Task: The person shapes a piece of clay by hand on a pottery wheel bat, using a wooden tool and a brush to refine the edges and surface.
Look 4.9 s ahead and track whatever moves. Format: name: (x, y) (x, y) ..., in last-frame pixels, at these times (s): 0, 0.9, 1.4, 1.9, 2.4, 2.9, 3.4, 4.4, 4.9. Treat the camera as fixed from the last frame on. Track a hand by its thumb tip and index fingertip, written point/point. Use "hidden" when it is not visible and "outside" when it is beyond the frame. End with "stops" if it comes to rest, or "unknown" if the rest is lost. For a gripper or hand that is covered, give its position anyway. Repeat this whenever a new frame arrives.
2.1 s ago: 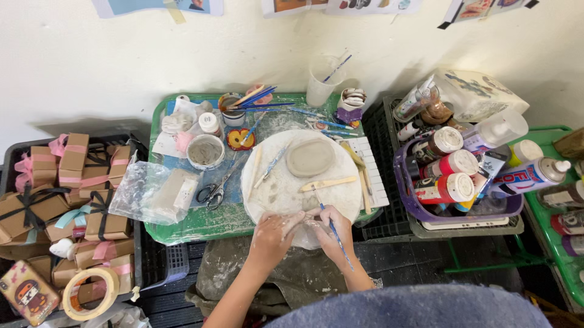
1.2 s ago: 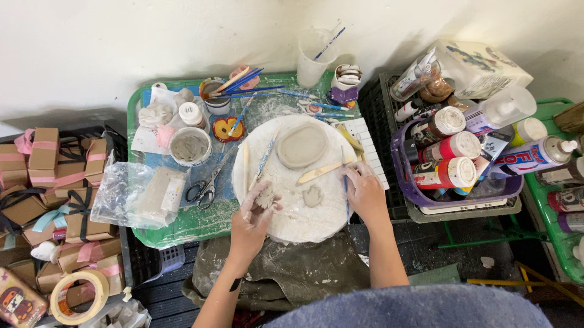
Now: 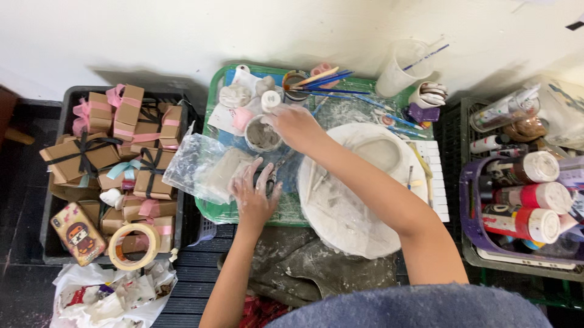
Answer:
small lump of grey clay: (271, 119) (267, 126) (300, 169) (340, 220) (302, 229) (329, 234) (333, 225) (362, 222) (324, 185)
slim wooden modeling stick: (309, 180) (309, 180) (309, 180) (309, 180) (309, 180) (309, 180) (309, 180) (304, 152) (289, 179)
clay-smeared blue sculpting tool: (321, 179) (321, 179) (321, 179) (321, 179) (321, 179) (321, 179) (321, 179) (311, 150) (293, 164)
left hand: (278, 182)/(269, 164) (281, 175)/(262, 159) (305, 192)/(296, 166) (336, 232)/(332, 214) (295, 238)/(294, 226) (314, 235)/(313, 220) (321, 232)/(327, 216) (295, 172)/(297, 157) (277, 187)/(283, 175)
right hand: (274, 125)/(263, 118) (273, 127)/(270, 120) (337, 160)/(327, 151) (343, 225)/(343, 211) (311, 242)/(314, 229) (340, 249)/(343, 240) (339, 238)/(344, 230) (356, 227)/(364, 218) (321, 190)/(320, 187)

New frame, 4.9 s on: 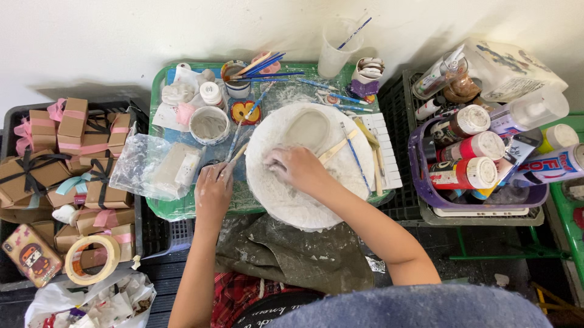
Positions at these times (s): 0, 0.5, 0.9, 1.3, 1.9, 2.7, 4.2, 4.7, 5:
small lump of grey clay: (273, 164) (275, 185) (287, 186) (312, 201) (326, 187) (298, 197) (315, 193) (308, 195) (307, 198)
left hand: (230, 174)/(232, 160) (264, 191)/(259, 172) (264, 195)/(262, 176) (266, 193)/(263, 177) (266, 196)/(263, 179) stops
right hand: (270, 169)/(270, 166) (283, 193)/(278, 187) (291, 188)/(288, 183) (310, 210)/(313, 200) (325, 195)/(330, 178) (308, 208)/(297, 194) (313, 199)/(316, 182) (308, 209)/(312, 184) (306, 207)/(303, 188)

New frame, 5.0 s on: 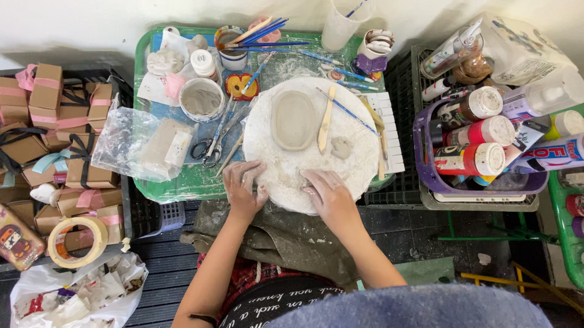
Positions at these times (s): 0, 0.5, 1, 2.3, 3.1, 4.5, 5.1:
left hand: (264, 181)/(262, 166) (264, 182)/(262, 166) (265, 182)/(263, 166) (263, 181)/(262, 166) (276, 190)/(257, 164) (286, 206)/(258, 164) (286, 207)/(258, 167)
right hand: (307, 192)/(304, 172) (308, 190)/(303, 173) (296, 187)/(299, 175) (304, 192)/(295, 182) (318, 188)/(313, 184) (319, 183)/(312, 170) (308, 189)/(302, 174)

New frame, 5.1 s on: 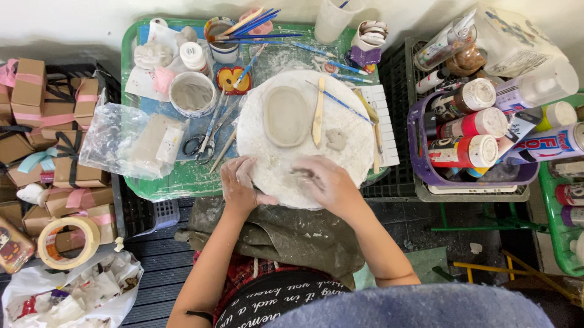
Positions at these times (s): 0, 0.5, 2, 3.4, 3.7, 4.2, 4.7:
small lump of grey clay: (304, 175) (268, 170) (339, 161) (361, 168) (356, 160) (316, 175) (301, 185)
left hand: (281, 202)/(252, 162) (248, 182)/(227, 168) (265, 189)/(268, 179) stops
right hand: (304, 183)/(297, 168) (276, 178)/(263, 164) (346, 152)/(334, 147) (355, 166)/(362, 149) (354, 174)/(361, 151) (313, 186)/(316, 167) (318, 198)/(298, 178)

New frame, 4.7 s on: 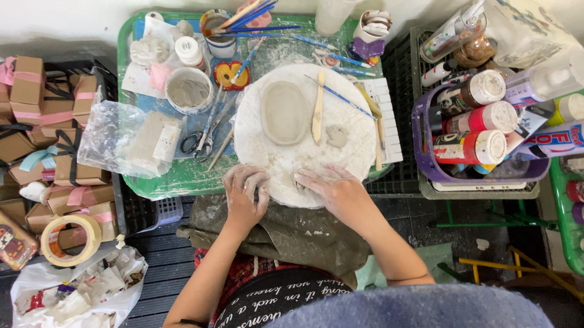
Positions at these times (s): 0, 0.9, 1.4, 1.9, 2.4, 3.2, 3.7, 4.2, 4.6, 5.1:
small lump of grey clay: (301, 181) (296, 180) (288, 159) (275, 158) (329, 167) (327, 171) (328, 170) (318, 164) (311, 163) (315, 159)
left hand: (262, 187)/(264, 174) (264, 187)/(266, 180) (268, 188)/(268, 182) (273, 193)/(273, 186) (263, 190)/(267, 181) (262, 232)/(263, 230) (262, 252)/(260, 249) (259, 198)/(255, 179) (269, 198)/(264, 180) (270, 198)/(264, 183)
right hand: (319, 195)/(298, 175) (295, 189)/(295, 176) (291, 168)/(287, 153) (280, 169)/(273, 152) (333, 178)/(324, 158) (321, 178)/(328, 165) (325, 180)/(330, 161) (317, 171)/(313, 160) (319, 177)/(311, 161) (331, 168)/(339, 148)

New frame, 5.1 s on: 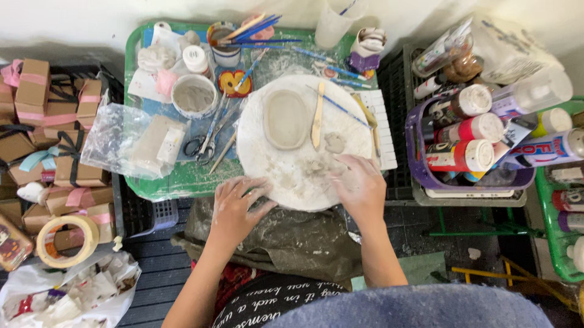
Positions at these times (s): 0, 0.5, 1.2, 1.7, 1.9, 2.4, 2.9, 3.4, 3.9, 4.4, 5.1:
small lump of grey clay: (317, 168) (332, 166) (376, 175) (348, 170) (349, 164) (333, 154) (328, 182) (325, 185) (328, 156) (325, 187) (321, 168)
left hand: (272, 205)/(267, 190) (273, 205)/(267, 191) (274, 206)/(268, 192) (277, 208)/(272, 192) (291, 229)/(288, 208) (291, 218)/(289, 205) (286, 210)/(289, 205) (285, 212)/(286, 206) (279, 208)/(279, 203) (275, 209)/(277, 202) (271, 205)/(273, 197)
right hand: (331, 176)/(339, 157) (332, 169)/(329, 157) (373, 177)/(371, 167) (345, 177)/(344, 161) (345, 170)/(350, 149) (323, 161)/(330, 147) (327, 193)/(325, 179) (319, 193)/(321, 181) (323, 159)/(332, 153) (324, 191)/(326, 180) (315, 178)/(323, 168)

